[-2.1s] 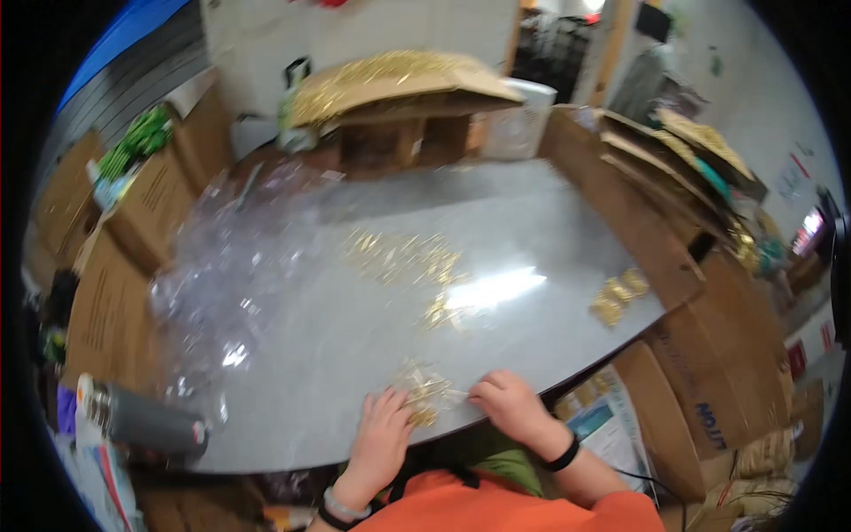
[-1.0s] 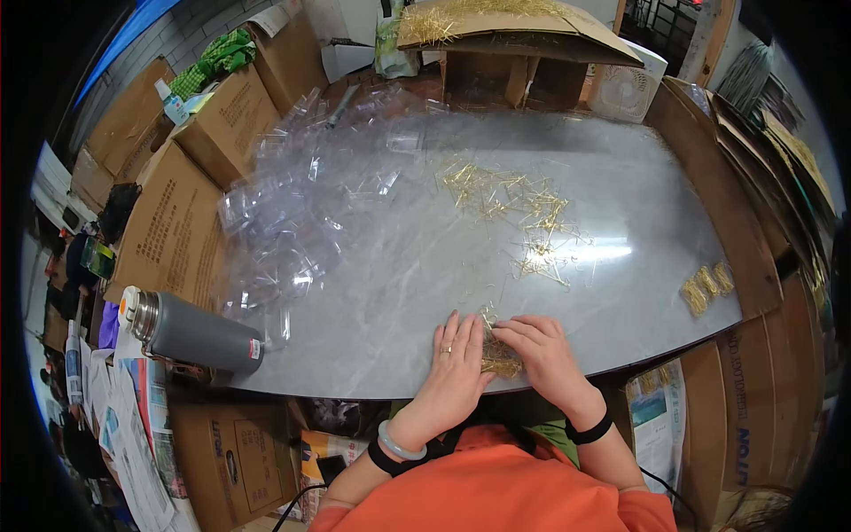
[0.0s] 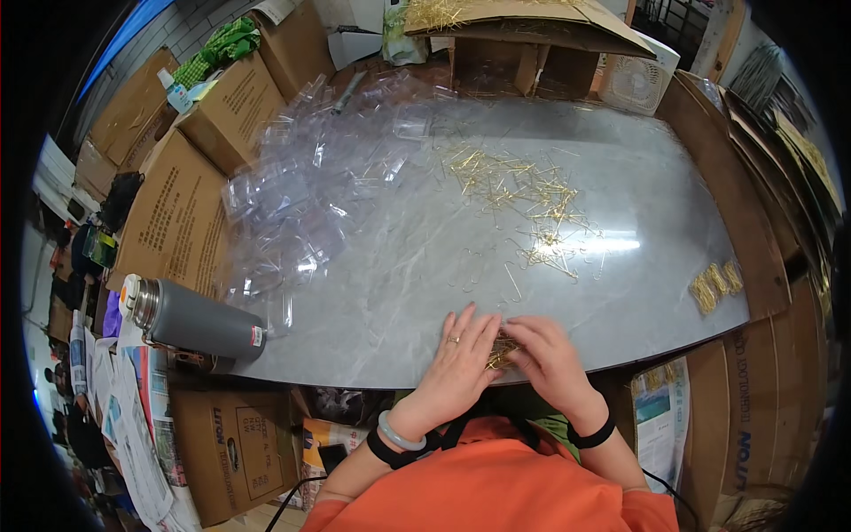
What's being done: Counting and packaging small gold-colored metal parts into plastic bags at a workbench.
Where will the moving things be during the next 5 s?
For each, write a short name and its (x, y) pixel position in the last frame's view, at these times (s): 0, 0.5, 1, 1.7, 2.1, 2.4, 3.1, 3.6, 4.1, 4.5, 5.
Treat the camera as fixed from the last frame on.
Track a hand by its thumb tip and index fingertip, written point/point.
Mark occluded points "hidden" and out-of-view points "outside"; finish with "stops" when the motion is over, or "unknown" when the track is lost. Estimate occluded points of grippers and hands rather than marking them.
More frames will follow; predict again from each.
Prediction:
bunch of gold metal pins: (501, 352) (503, 350) (513, 339) (508, 343) (508, 346) (509, 346) (503, 346) (484, 359) (477, 352) (525, 320) (526, 319)
left hand: (498, 371)/(496, 316) (493, 365)/(491, 314) (502, 365)/(502, 317) (499, 367)/(501, 319) (499, 367)/(502, 321) (499, 364)/(501, 320) (498, 364)/(497, 317) (492, 374)/(482, 309) (475, 373)/(464, 331) (367, 287)/(360, 271) (337, 265)/(327, 256)
right hand: (513, 355)/(511, 323) (508, 358)/(504, 318) (552, 344)/(556, 319) (532, 341)/(529, 323) (533, 336)/(518, 313) (524, 353)/(522, 311) (527, 341)/(512, 315) (497, 361)/(495, 322) (501, 367)/(491, 335) (543, 334)/(537, 306) (545, 330)/(541, 305)

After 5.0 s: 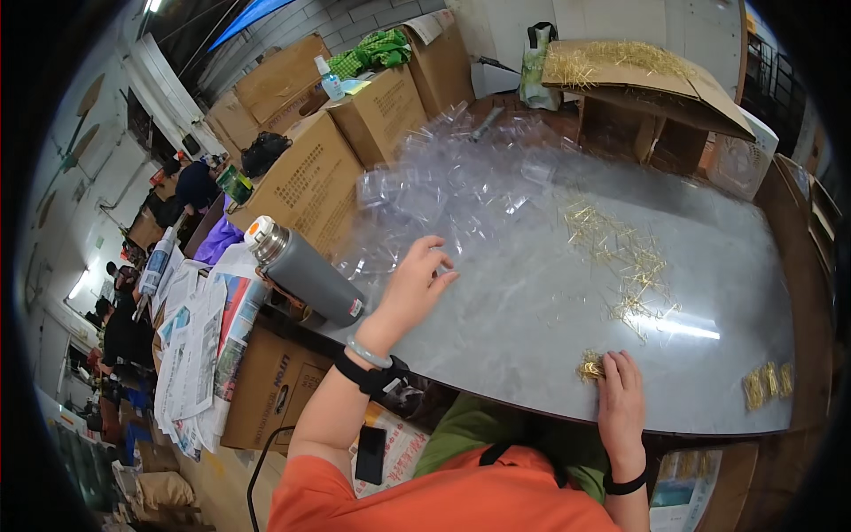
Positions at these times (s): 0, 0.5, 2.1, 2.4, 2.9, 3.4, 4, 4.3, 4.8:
bunch of gold metal pins: (592, 367) (591, 368) (530, 422) (521, 442) (551, 383) (559, 386) (566, 391) stops
clear plastic tray: (445, 263) (498, 336) (526, 432) (523, 445) (554, 385) (560, 387) (569, 385) stops
left hand: (447, 271)/(441, 262) (465, 368)/(468, 342) (518, 410)/(537, 415) (517, 411)/(534, 408) (542, 391)/(548, 364) (550, 404)/(558, 364) (548, 403)/(562, 366) stops
right hand: (604, 382)/(608, 357) (604, 383)/(606, 358) (555, 431)/(546, 407) (539, 444)/(535, 427) (562, 391)/(563, 378) (556, 411)/(574, 372) (597, 385)/(601, 372) (576, 394)/(586, 367) (579, 386)/(585, 355)

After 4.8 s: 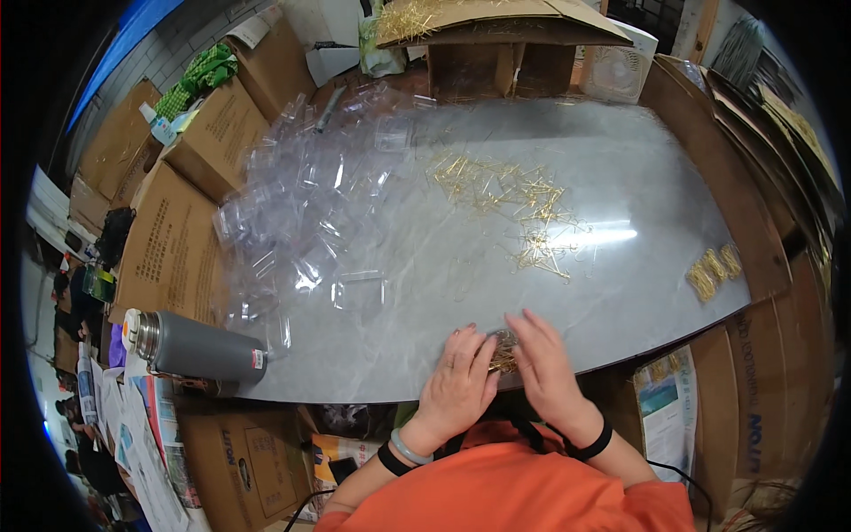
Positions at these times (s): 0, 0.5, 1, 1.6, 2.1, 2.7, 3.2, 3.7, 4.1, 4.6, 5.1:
bunch of gold metal pins: (503, 356) (496, 352) (495, 354) (489, 355) (484, 362) (473, 376) (473, 357) (491, 334) (441, 327) (434, 312) (434, 312)
clear plastic tray: (503, 354) (497, 355) (496, 355) (492, 357) (484, 359) (475, 369) (474, 355) (491, 334) (441, 328) (434, 314) (434, 314)
bunch of gold metal pins: (539, 251) (539, 251) (539, 251) (539, 251) (539, 251) (539, 251) (539, 251) (543, 240) (550, 288) (516, 299) (508, 314)
left hand: (493, 372)/(493, 338) (501, 376)/(478, 337) (507, 382)/(485, 342) (507, 384)/(485, 341) (502, 386)/(484, 346) (473, 399)/(458, 323) (485, 376)/(469, 331) (486, 369)/(488, 329) (441, 360)/(440, 320) (479, 380)/(479, 353) (485, 373)/(465, 322)
right hand: (516, 350)/(509, 317) (523, 366)/(526, 356) (534, 340)/(539, 341) (514, 323)/(511, 299) (505, 370)/(504, 330) (478, 390)/(485, 349) (489, 382)/(497, 330) (527, 296)/(524, 249) (523, 365)/(524, 318) (511, 351)/(508, 314) (522, 353)/(503, 334)

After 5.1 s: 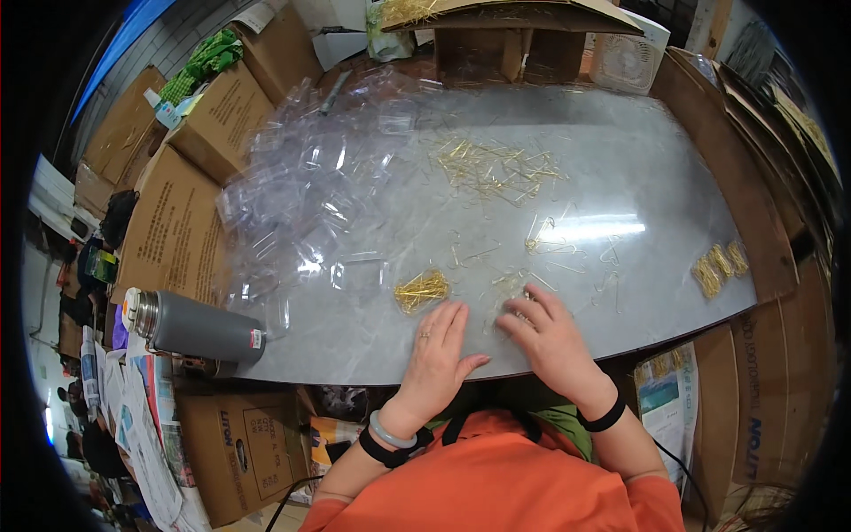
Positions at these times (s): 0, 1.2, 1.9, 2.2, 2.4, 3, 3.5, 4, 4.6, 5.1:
bunch of gold metal pins: (508, 299) (505, 331) (511, 339) (493, 335) (481, 337) (498, 337) (513, 333) (507, 333) stops
left hand: (483, 359)/(464, 307) (514, 359)/(481, 302) (507, 354)/(508, 308) (501, 354)/(483, 297) (487, 364)/(458, 306) (501, 362)/(486, 302) (497, 348)/(501, 307) (496, 347)/(493, 301) (492, 351)/(489, 301) (486, 347)/(490, 304)
right hand: (522, 340)/(502, 320) (533, 339)/(537, 310) (519, 356)/(524, 319) (507, 355)/(510, 316) (503, 348)/(497, 322) (505, 350)/(504, 320) (522, 337)/(522, 296) (534, 352)/(550, 297) (505, 353)/(510, 287) (512, 345)/(509, 314)

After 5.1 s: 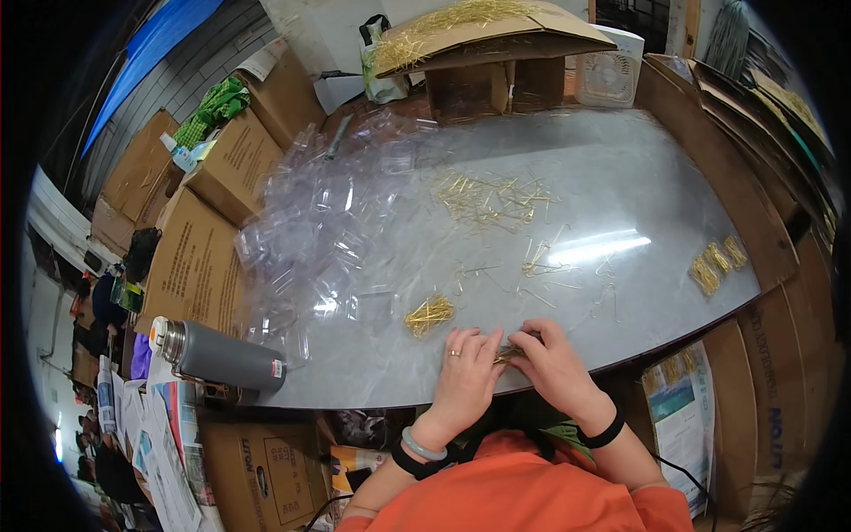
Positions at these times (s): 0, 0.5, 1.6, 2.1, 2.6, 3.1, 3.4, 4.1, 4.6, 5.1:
bunch of gold metal pins: (507, 354) (494, 363) (494, 356) (498, 355) (504, 355) (493, 362) (481, 366) (502, 357) stops
left hand: (494, 367)/(494, 325) (493, 376)/(480, 319) (499, 372)/(488, 334) (494, 368)/(489, 331) (498, 371)/(497, 332) (501, 379)/(480, 315) (477, 386)/(463, 336) (495, 379)/(495, 338) (493, 377)/(499, 340) (488, 380)/(492, 337)
right hand: (519, 363)/(513, 333) (512, 373)/(496, 337) (519, 361)/(509, 340) (522, 366)/(508, 339) (509, 367)/(517, 309) (510, 378)/(498, 328) (509, 370)/(494, 358) (517, 366)/(511, 338) (518, 374)/(512, 326) (519, 373)/(512, 341)

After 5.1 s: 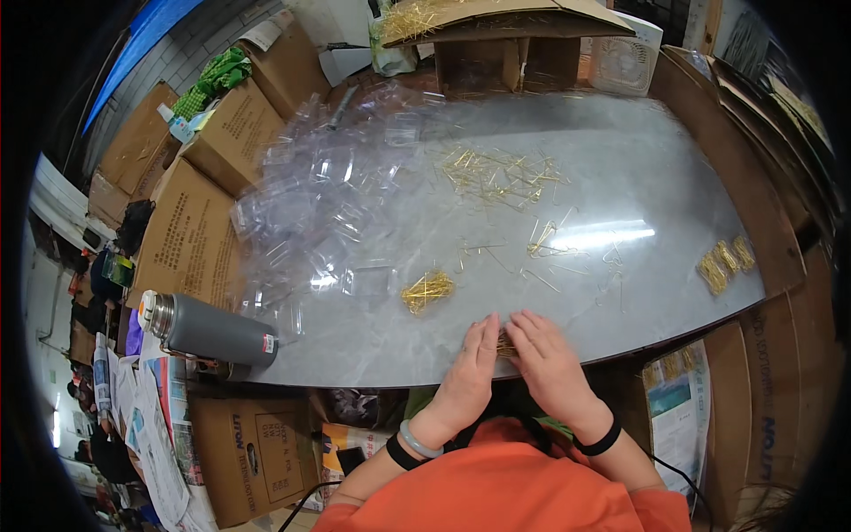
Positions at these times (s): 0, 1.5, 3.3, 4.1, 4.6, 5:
bunch of gold metal pins: (428, 290) (428, 290) (430, 289) (483, 397) (474, 415) (475, 349)
clear plastic tray: (428, 291) (428, 291) (431, 290) (485, 399) (478, 416) (483, 346)
bunch of gold metal pins: (505, 346) (516, 352) (491, 345) (487, 346) hidden hidden
left hand: (486, 364)/(493, 318) (494, 359)/(506, 322) (404, 294)/(410, 305) (454, 391)/(470, 393) (457, 405)/(465, 409) (460, 342)/(453, 324)
right hand: (519, 358)/(513, 324) (547, 349)/(529, 321) (514, 354)/(504, 327) (515, 354)/(500, 333) (503, 417)/(488, 401) (495, 356)/(489, 341)

